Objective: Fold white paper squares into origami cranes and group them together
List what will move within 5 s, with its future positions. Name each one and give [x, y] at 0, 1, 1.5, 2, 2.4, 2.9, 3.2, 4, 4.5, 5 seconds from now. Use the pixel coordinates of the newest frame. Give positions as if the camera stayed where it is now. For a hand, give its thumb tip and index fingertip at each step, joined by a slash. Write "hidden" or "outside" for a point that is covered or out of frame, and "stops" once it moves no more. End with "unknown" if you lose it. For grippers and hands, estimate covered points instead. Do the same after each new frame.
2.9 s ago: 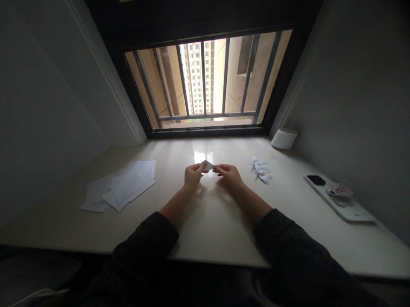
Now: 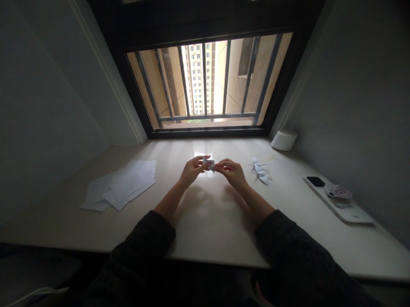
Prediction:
left hand: [210, 164]/[210, 158] [214, 169]/[218, 166] [220, 175]/[219, 172] [212, 174]/[214, 168] [212, 175]/[212, 170] [210, 174]/[210, 170] [210, 173]/[210, 170] [208, 172]/[210, 171] [206, 168]/[210, 167] [208, 168]/[207, 156]

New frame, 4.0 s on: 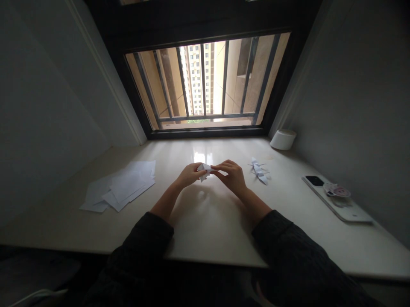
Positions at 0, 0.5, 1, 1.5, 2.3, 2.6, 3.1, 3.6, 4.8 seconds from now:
left hand: [207, 172]/[209, 171] [205, 168]/[209, 167] [207, 168]/[206, 156] [208, 168]/[209, 156] [211, 170]/[212, 159] [215, 176]/[214, 161] [213, 170]/[214, 166] stops

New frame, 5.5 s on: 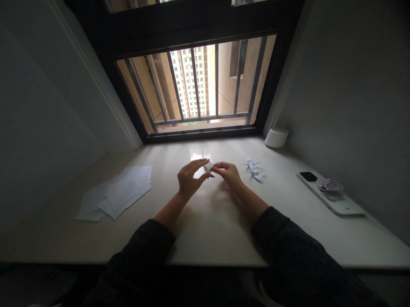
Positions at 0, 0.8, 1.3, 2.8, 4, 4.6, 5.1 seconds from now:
left hand: [212, 174]/[208, 162] [208, 168]/[208, 165] [207, 169]/[209, 165] [207, 168]/[206, 165] [208, 169]/[209, 172] stops

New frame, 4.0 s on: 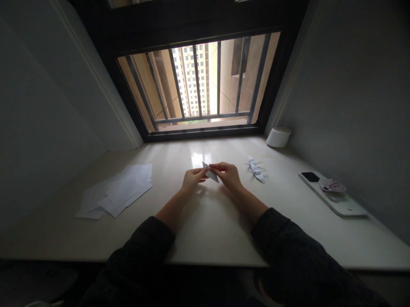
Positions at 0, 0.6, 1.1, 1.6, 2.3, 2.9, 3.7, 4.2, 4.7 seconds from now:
partly folded white paper crane: [211, 172] [208, 171] [208, 171] [208, 172] [206, 172] [204, 172] [201, 173] [208, 167] [206, 170]
left hand: [209, 168]/[210, 171] [207, 167]/[208, 169] [207, 167]/[208, 169] [208, 167]/[209, 167] [202, 163]/[205, 164] [200, 161]/[203, 162] [192, 159]/[198, 162] [203, 162]/[207, 166] [200, 162]/[204, 163]
right hand: [211, 168]/[210, 166] [211, 167]/[209, 172] [210, 169]/[209, 173] [208, 172]/[209, 177] [206, 173]/[207, 177] [204, 174]/[207, 179] [202, 176]/[207, 181] [208, 168]/[210, 174] [204, 172]/[207, 178]

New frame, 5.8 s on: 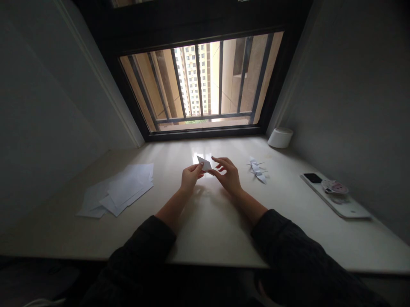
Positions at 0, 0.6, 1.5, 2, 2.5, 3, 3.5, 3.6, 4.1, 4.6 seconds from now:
left hand: [205, 163]/[206, 165] [203, 163]/[204, 164] [202, 162]/[203, 164] [203, 161]/[204, 157] [203, 162]/[205, 157] [205, 163]/[205, 158] [205, 163]/[206, 159] [205, 163]/[205, 158] [198, 160]/[201, 158] [202, 161]/[205, 160]
right hand: [209, 170]/[210, 158] [211, 167]/[209, 168] [208, 172]/[209, 168] [211, 168]/[211, 171] [210, 169]/[210, 171] [211, 168]/[211, 170] [210, 169]/[210, 171] [210, 168]/[210, 171] [208, 171]/[208, 165] [209, 174]/[206, 170]

